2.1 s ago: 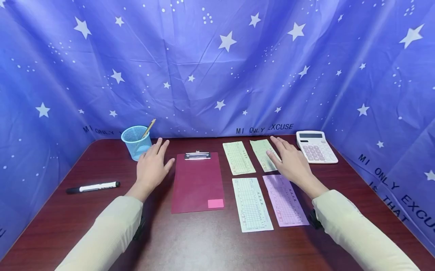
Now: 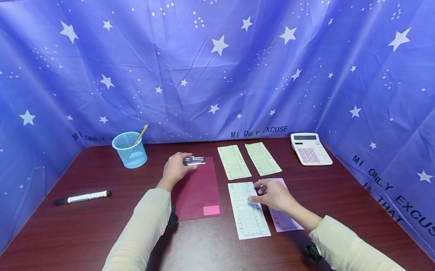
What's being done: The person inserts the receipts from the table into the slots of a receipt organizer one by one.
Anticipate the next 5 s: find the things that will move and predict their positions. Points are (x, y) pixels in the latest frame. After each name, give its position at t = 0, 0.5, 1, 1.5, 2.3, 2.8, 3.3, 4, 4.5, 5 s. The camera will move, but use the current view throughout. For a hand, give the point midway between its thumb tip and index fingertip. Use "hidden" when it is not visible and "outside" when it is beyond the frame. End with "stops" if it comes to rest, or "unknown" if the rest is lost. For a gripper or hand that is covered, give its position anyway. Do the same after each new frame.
dark red clipboard: (194, 187) (193, 187) (193, 188) (194, 192) (194, 191) (194, 192) (195, 192) (199, 191) (195, 194) (193, 196)
left hand: (196, 160) (195, 160) (193, 163) (191, 166) (189, 166) stops
right hand: (255, 195) (254, 197) (253, 198) (250, 199) (253, 200) (253, 200) (253, 202) (256, 207) (256, 200) (255, 199)

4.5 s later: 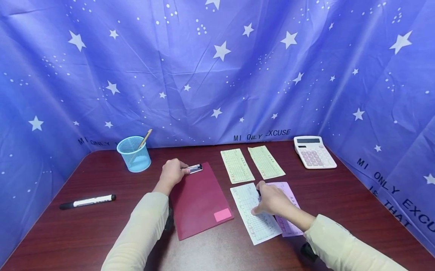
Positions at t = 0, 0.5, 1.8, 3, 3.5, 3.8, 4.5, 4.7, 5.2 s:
dark red clipboard: (198, 198) (196, 200) (195, 204) (198, 203) (200, 205) stops
white receipt: (255, 212) (255, 212) (248, 206) (242, 189) (236, 183) (223, 189) (205, 197) (204, 197) (198, 201)
left hand: (191, 169) (191, 172) (191, 175) (191, 175) stops
right hand: (259, 204) (259, 202) (256, 207) (263, 190) (260, 178) (246, 180) (219, 184) (218, 185) (213, 190)

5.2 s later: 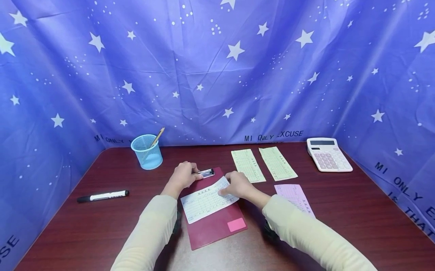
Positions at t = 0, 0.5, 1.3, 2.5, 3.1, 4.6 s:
white receipt: (209, 200) (205, 195) (202, 186) stops
right hand: (224, 190) (223, 187) (222, 179) (222, 179) (222, 179) (297, 185)

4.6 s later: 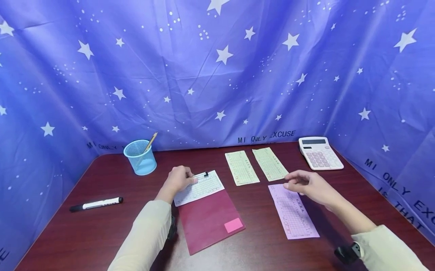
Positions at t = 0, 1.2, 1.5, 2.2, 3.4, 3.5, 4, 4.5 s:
pink receipt: (292, 210) (293, 210) (294, 208) (289, 202) (282, 206) (280, 204) (278, 199) (270, 186)
right hand: (289, 184) (304, 213) (303, 212) (305, 207) (305, 216) (305, 215) (303, 206) (293, 185)

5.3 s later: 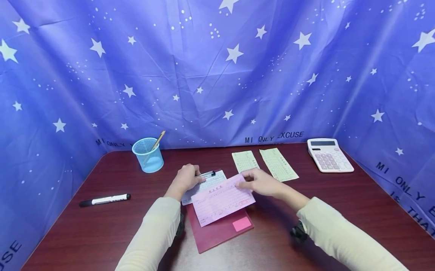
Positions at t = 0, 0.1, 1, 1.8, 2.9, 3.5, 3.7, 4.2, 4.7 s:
pink receipt: (223, 199) (218, 201) (203, 194) (202, 188) (204, 185) (203, 186) (203, 186) (205, 186) (207, 186)
right hand: (239, 186) (233, 188) (223, 187) (219, 186) (222, 183) (223, 180) stops

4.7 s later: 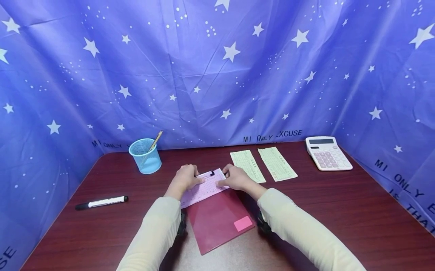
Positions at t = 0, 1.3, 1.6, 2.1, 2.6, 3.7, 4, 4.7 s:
pale yellow receipt: (248, 166) (247, 167) (246, 168) (247, 165) (253, 159) (223, 187) (211, 195) (203, 198)
right hand: (224, 179) (260, 181) (260, 182) (261, 180) (265, 168) (237, 177) (224, 182) (220, 189)

